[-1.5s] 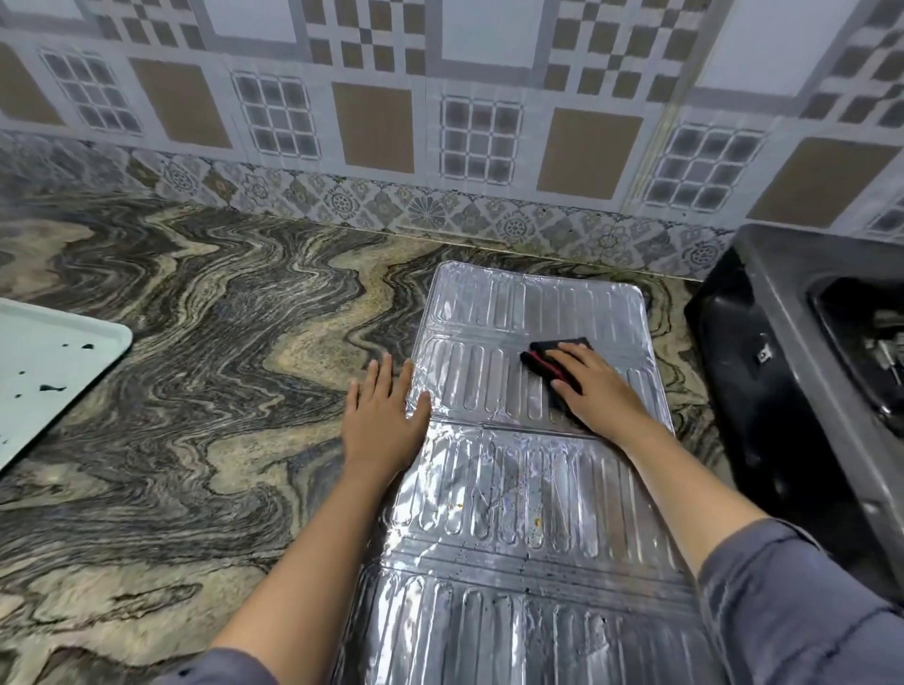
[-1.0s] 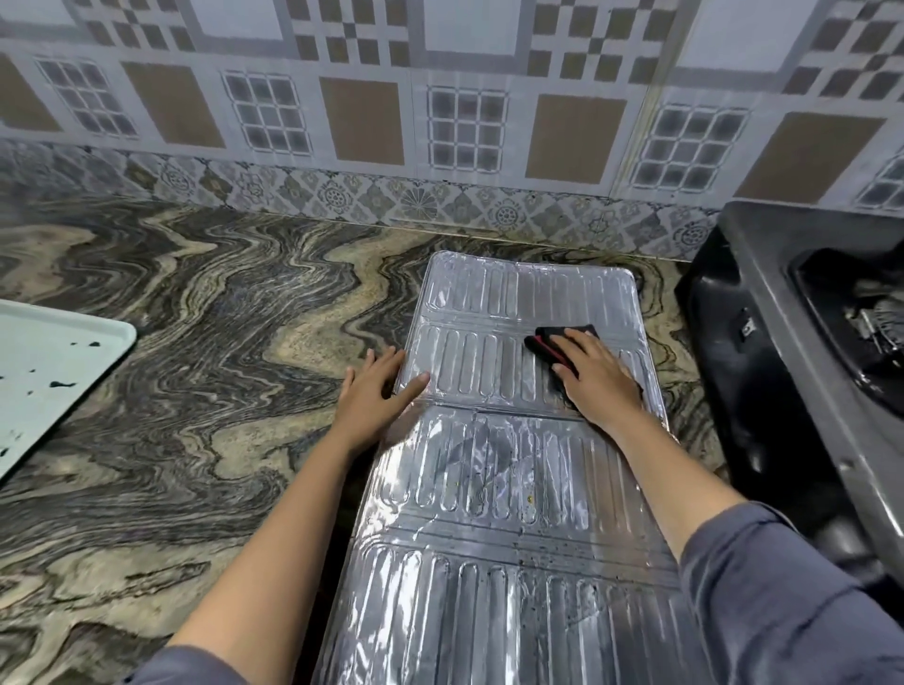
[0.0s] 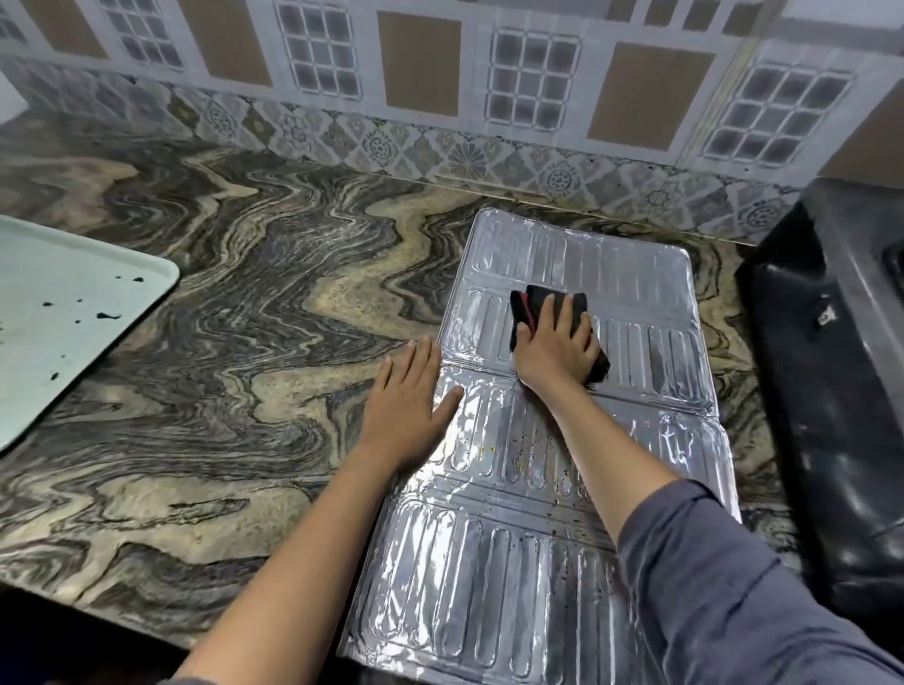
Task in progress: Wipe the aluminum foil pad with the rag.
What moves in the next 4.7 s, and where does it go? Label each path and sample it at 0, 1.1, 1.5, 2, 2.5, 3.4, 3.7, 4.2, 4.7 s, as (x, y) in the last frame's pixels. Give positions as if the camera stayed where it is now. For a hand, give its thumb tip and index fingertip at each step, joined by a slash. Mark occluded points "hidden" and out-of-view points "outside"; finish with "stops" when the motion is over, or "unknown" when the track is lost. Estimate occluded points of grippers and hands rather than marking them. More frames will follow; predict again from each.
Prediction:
dark rag with red trim: (554, 328) (553, 345) (630, 342) (681, 313) (664, 329) (663, 485) (604, 449) (506, 429) (448, 443)
left hand: (461, 386)/(436, 337) (455, 381)/(431, 336) (455, 382)/(431, 336) (461, 388)/(433, 339) (459, 386)/(423, 338) (418, 556)/(386, 483) (416, 553)/(387, 483) stops
right hand: (524, 322)/(555, 294) (551, 359)/(535, 323) (626, 351)/(631, 320) (680, 320)/(678, 303) (667, 336)/(659, 315) (628, 457)/(657, 424) (577, 423)/(612, 395) (467, 412)/(493, 373) (415, 454)/(404, 401)

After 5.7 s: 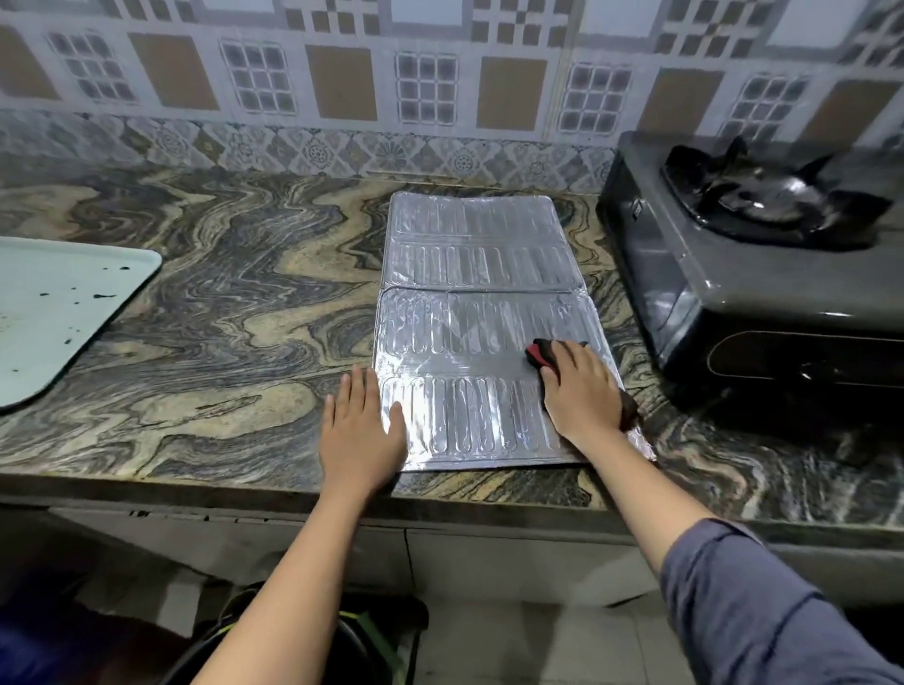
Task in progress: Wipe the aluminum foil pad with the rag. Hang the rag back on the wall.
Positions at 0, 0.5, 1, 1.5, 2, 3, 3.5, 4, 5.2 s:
dark rag with red trim: (575, 379) (579, 395) (543, 405) (509, 402) (431, 409) (585, 439) (602, 436) (593, 436) (553, 417)
left hand: (391, 400)/(365, 363) (397, 405)/(370, 363) (379, 429)/(361, 388) (373, 439)/(367, 395) (365, 442)/(363, 395) (366, 439)/(367, 396) (364, 439)/(367, 395) (364, 439)/(365, 395) (537, 362)/(541, 340)
right hand: (548, 364)/(558, 340) (549, 380)/(566, 354) (516, 382)/(540, 358) (481, 383)/(506, 356) (394, 407)/(395, 370) (559, 430)/(564, 395) (579, 423)/(599, 389) (603, 410)/(596, 391) (570, 340)/(565, 344)

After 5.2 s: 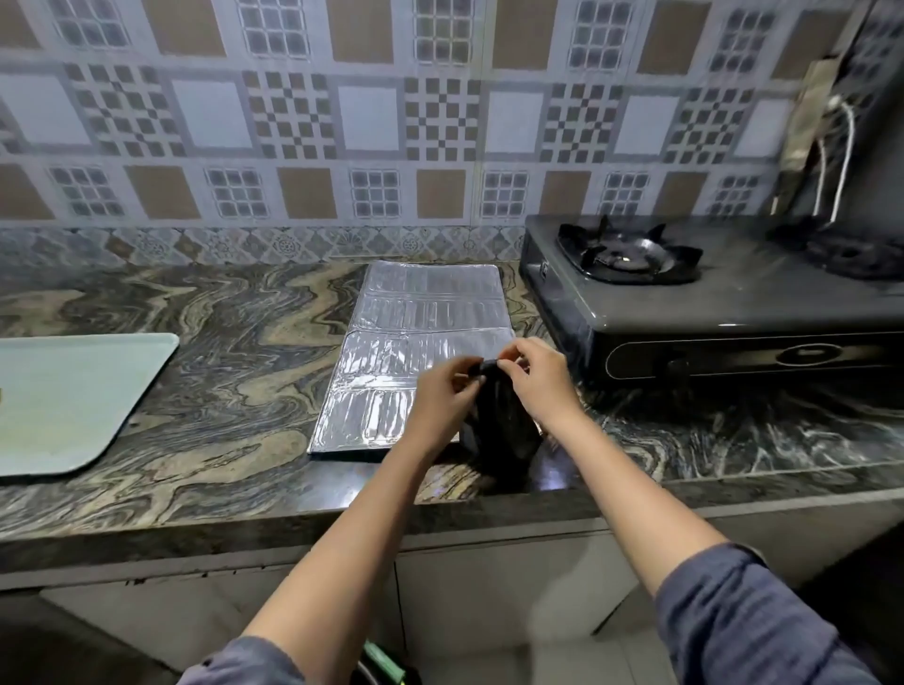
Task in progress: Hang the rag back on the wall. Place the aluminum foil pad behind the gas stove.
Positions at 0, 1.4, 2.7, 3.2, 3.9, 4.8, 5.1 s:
dark rag with red trim: (499, 417) (491, 252) outside (458, 14) (464, 21) stops
left hand: (481, 377)/(482, 362) (453, 194)/(455, 181) outside outside outside (357, 207)/(341, 205) (351, 332)/(328, 332)
right hand: (502, 360)/(499, 363) (534, 215)/(530, 208) outside outside outside (382, 179)/(369, 173) (361, 305)/(349, 306)

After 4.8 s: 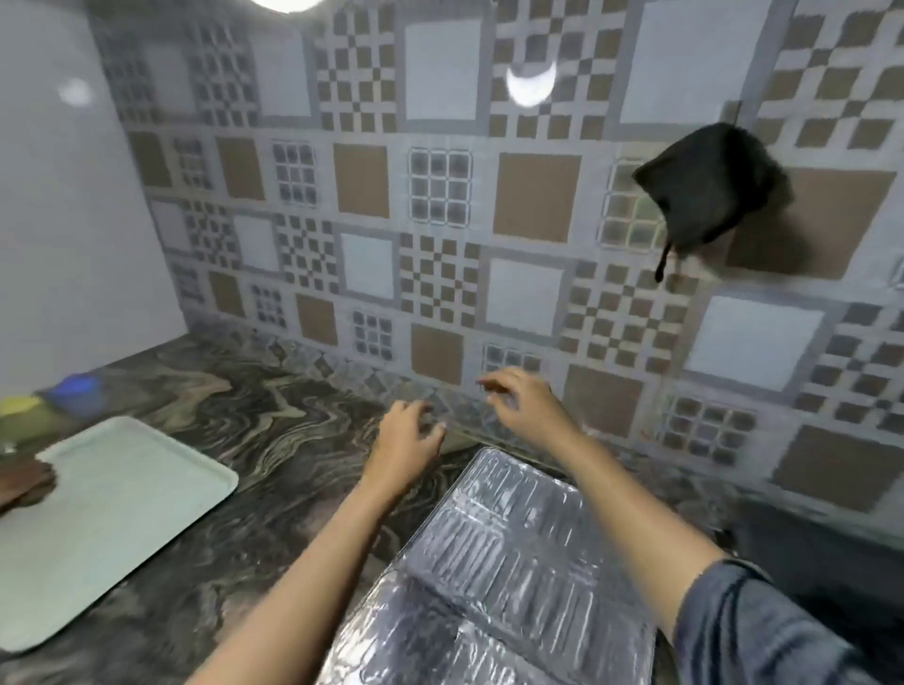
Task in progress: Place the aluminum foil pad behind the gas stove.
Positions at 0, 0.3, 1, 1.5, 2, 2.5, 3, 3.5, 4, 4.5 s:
folding aluminum foil pad: (487, 621) (487, 621) (483, 628) (479, 544) (465, 479) (441, 493) (424, 468) (458, 449) (527, 415) (601, 420)
left hand: (442, 424)/(429, 410) (383, 582)/(364, 559) (398, 565)/(386, 548) (404, 434)/(404, 431) (385, 477)/(386, 464) (299, 443)/(305, 417) (277, 425)/(229, 358) (290, 406)/(240, 359) (385, 396)/(358, 348) (459, 388)/(453, 335)
right hand: (489, 395)/(477, 380) (419, 538)/(409, 525) (412, 525)/(412, 524) (434, 405)/(430, 400) (481, 355)/(476, 353) (473, 376)/(477, 372) (428, 365)/(414, 347) (467, 359)/(442, 341) (559, 336)/(542, 327) (613, 336)/(598, 325)

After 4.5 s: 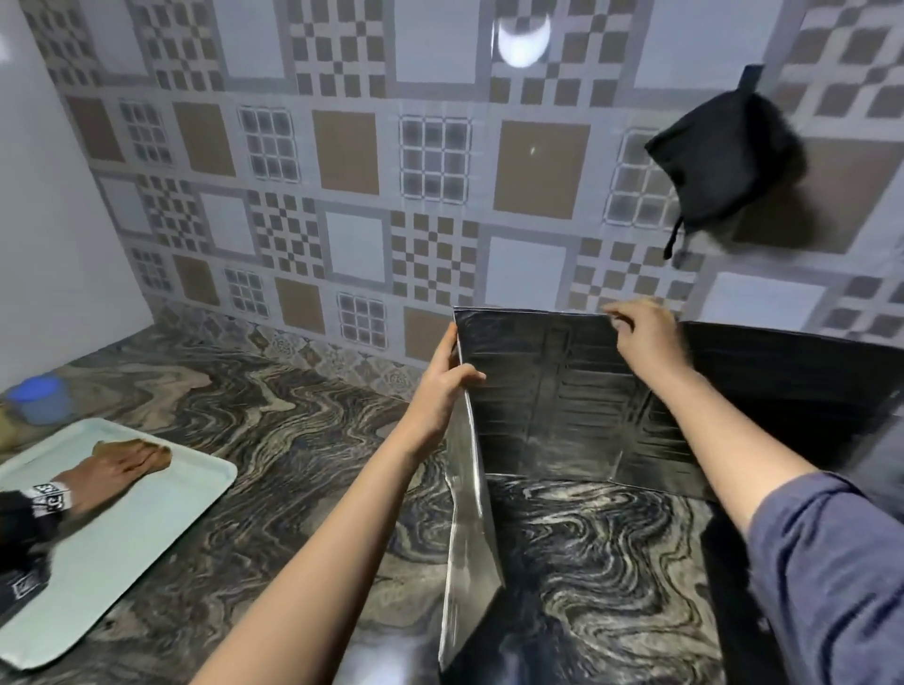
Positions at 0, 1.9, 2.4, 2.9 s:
folding aluminum foil pad: (614, 403) outside outside outside
right hand: (623, 318)/(606, 306) outside outside outside

